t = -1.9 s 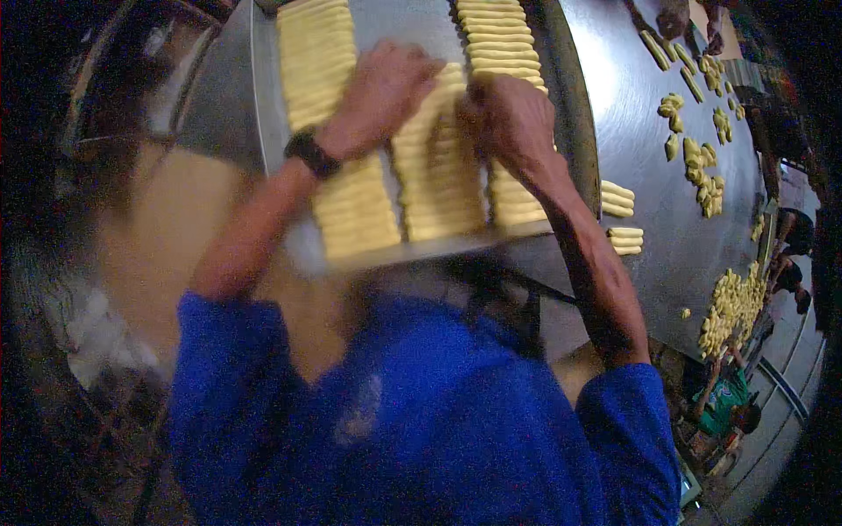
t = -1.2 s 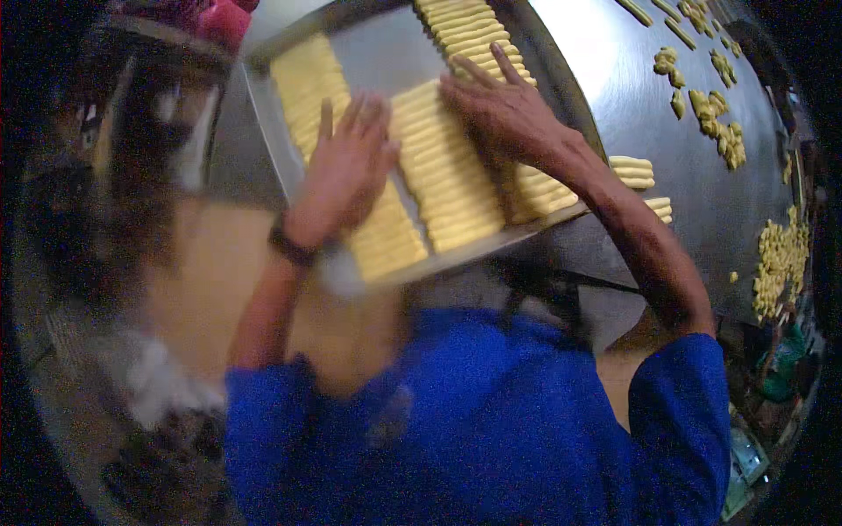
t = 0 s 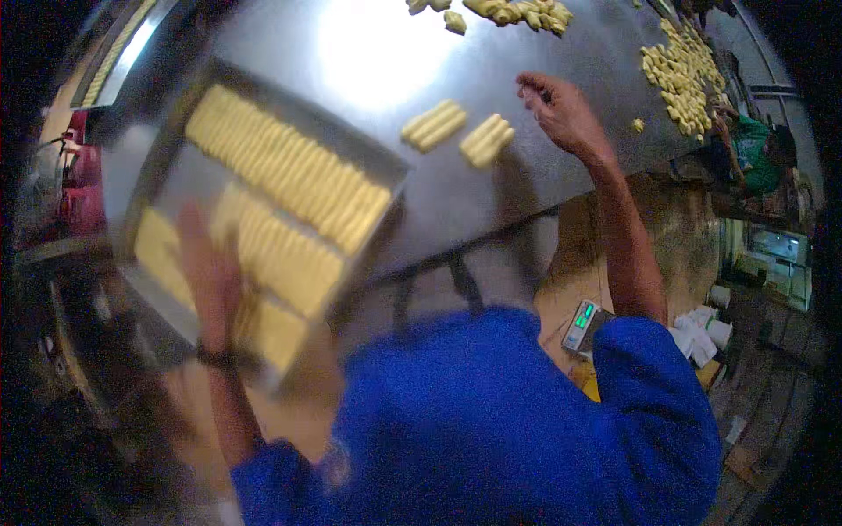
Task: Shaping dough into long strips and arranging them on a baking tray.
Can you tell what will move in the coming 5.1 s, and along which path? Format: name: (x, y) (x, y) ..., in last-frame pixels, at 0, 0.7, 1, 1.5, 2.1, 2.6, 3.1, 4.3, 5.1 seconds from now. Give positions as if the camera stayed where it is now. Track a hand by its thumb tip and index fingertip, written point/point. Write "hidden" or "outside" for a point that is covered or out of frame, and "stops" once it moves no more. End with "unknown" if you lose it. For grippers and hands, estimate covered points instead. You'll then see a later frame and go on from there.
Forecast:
bunch of three dough strips: (487, 141) (482, 142) (428, 156) (186, 209) (216, 199) (203, 220) stops
bunch of three dough strips: (433, 125) (433, 125) (433, 125) (433, 125) (433, 125) (433, 125) (433, 125) (433, 125) (331, 171)
left hand: (228, 225)/(193, 200) (303, 240)/(290, 207) (374, 204)/(347, 165) (184, 236)/(176, 225) (205, 221)/(195, 211) (196, 243)/(189, 225) (159, 250)/(196, 236) (237, 196)/(210, 167) (309, 215)/(293, 179)
right hand: (522, 90)/(519, 80) (490, 123)/(501, 118) (450, 124)/(445, 93) (185, 183)/(182, 166) (220, 181)/(216, 170) (253, 197)/(228, 174) (246, 190)/(228, 163) (468, 101)/(470, 93) (332, 141)/(331, 112)

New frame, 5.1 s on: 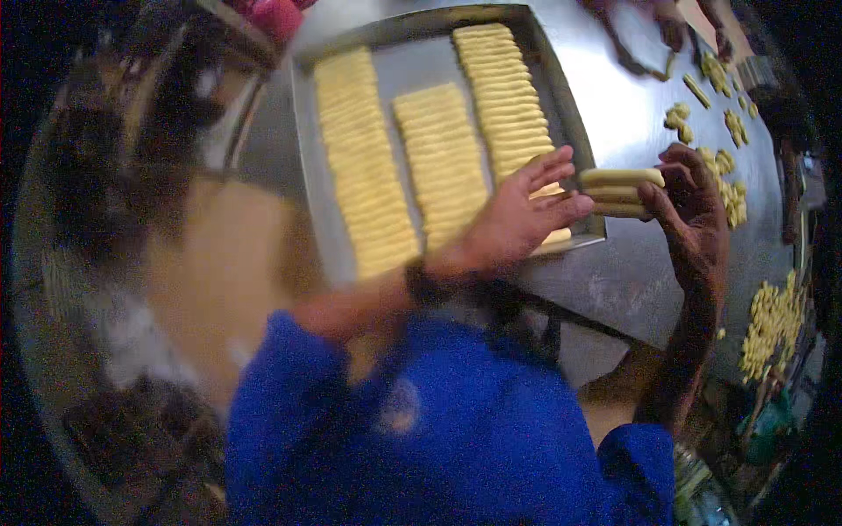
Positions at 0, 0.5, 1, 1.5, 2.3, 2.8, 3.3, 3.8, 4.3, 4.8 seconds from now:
bunch of three dough strips: (621, 192) (423, 62) (429, 81) (447, 81) (432, 78) stops
left hand: (581, 199)/(571, 161) (400, 75)/(395, 56) (408, 87)/(398, 70) (442, 73)/(442, 67) (381, 76)/(382, 65) (363, 52)/(390, 78) (409, 70)/(402, 83) (396, 51)/(390, 78) (430, 53)/(406, 68) (397, 152)/(410, 116)
right hand: (649, 182)/(654, 163) (448, 50)/(452, 38) (447, 73)/(449, 60) (467, 78)/(468, 71) (474, 117)/(470, 87) (451, 160)/(455, 120) (447, 142)/(451, 109) (494, 170)/(490, 135) (591, 217)/(593, 176) (483, 209)/(478, 172)

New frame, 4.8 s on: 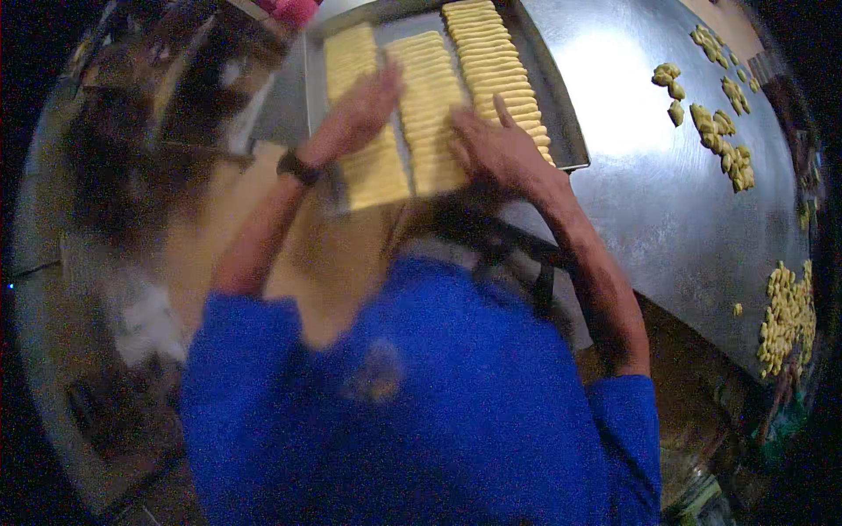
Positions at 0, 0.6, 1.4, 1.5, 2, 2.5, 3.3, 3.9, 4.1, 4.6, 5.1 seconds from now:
piece of yellow dough: (676, 113) (676, 113) (676, 97) (665, 110) (692, 196) (672, 233) (671, 237) (674, 237) (678, 235) (684, 230) (684, 230)
left hand: (386, 108)/(396, 76) (393, 71)/(392, 41) (610, 80)/(605, 70) (637, 87)/(631, 84) (691, 183)/(681, 184) (672, 226)/(658, 214) (667, 229)/(654, 195) (670, 223)/(657, 190) (670, 221)/(656, 188) (683, 206)/(663, 187) (680, 192)/(658, 180)
right hand: (458, 147)/(454, 117) (536, 174)/(538, 143) (664, 93)/(667, 98) (657, 102)/(657, 107) (699, 201)/(702, 193) (668, 231)/(671, 233) (676, 247)/(680, 256) (673, 240)/(681, 255) (678, 237)/(684, 254) (706, 230)/(705, 235) (720, 160)/(724, 164)

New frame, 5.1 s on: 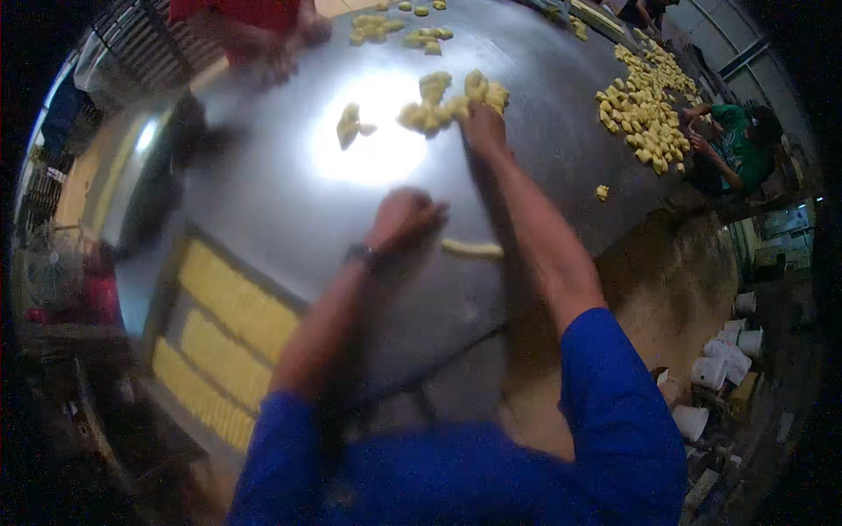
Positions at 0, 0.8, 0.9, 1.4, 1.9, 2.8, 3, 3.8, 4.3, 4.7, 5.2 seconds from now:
piece of yellow dough: (471, 114) (478, 200) (474, 211) (473, 221) (465, 215) (469, 208) (468, 207) (474, 211) (480, 214) (472, 236) (475, 231)
left hand: (446, 205)/(425, 214) (467, 190)/(473, 192) (471, 197)/(474, 193) (456, 217)/(436, 208) (463, 210)/(437, 194) (462, 203)/(428, 194) (460, 198)/(427, 189) (451, 234)/(422, 222) (452, 213)/(467, 192) (441, 233)/(450, 220) (434, 188)/(426, 173)
right hand: (460, 115)/(467, 111) (489, 196)/(491, 181) (483, 207)/(477, 198) (483, 219)/(507, 208) (479, 207)/(499, 202) (476, 200)/(494, 195) (475, 200)/(494, 194) (481, 235)/(506, 238) (500, 221)/(507, 211) (497, 241)/(496, 230) (481, 202)/(480, 189)

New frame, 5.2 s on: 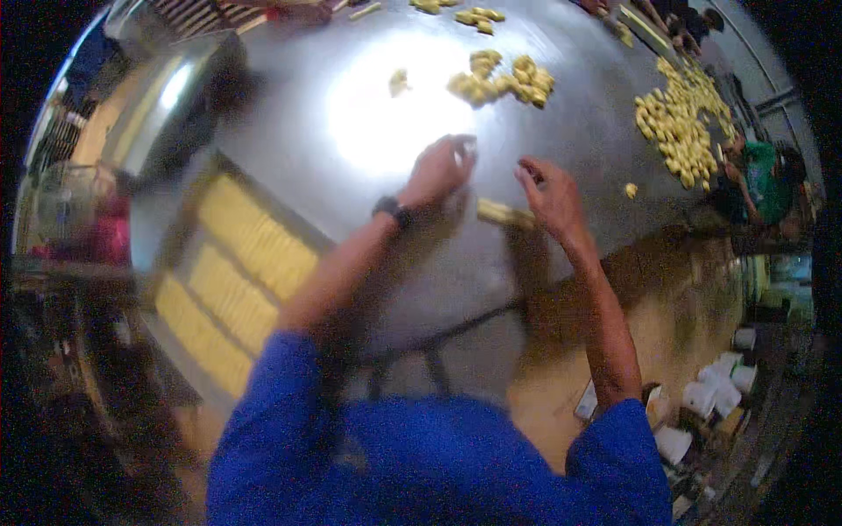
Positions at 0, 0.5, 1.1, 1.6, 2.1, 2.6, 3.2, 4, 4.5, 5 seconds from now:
piece of yellow dough: hidden (435, 94) (511, 158) (515, 187) (531, 185) (541, 186) (534, 182) (532, 178) (524, 197) (527, 194)
left hand: (477, 155)/(471, 141) (430, 120)/(419, 119) (526, 153)/(521, 150) (512, 179)/(488, 168) (504, 175)/(485, 164) (523, 181)/(490, 166) (513, 177)/(480, 159) (499, 164)/(497, 152) (482, 186)/(495, 178) (471, 156)/(469, 143)
right hand: (522, 175)/(523, 163) (437, 105)/(439, 97) (539, 156)/(526, 148) (521, 184)/(540, 178) (535, 184)/(552, 186) (533, 179)/(551, 182) (528, 175)/(545, 177) (538, 180)/(543, 178) (534, 199)/(533, 191) (538, 192)/(537, 174)

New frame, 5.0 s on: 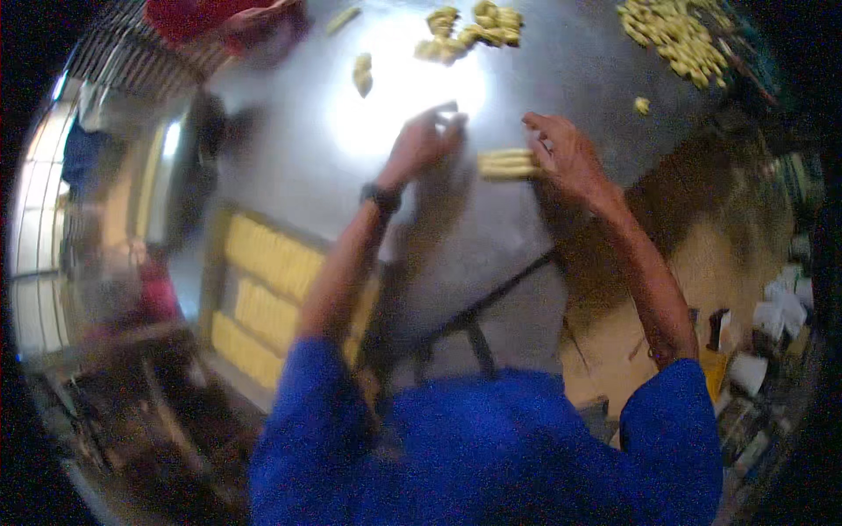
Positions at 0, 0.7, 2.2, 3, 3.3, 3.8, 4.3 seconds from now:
piece of yellow dough: hidden (384, 105) (427, 155) (519, 122) stops
left hand: (455, 122)/(451, 109) (375, 114)/(380, 88) (430, 158)/(433, 146) (497, 104)/(507, 113) (502, 105)/(505, 101) (494, 112)/(480, 114) (500, 113)/(484, 111)
right hand: (536, 138)/(528, 119) (394, 104)/(406, 104) (638, 92)/(640, 98) (523, 112)/(521, 101) (521, 110)/(511, 106) (528, 113)/(552, 107) (527, 111)/(545, 104)

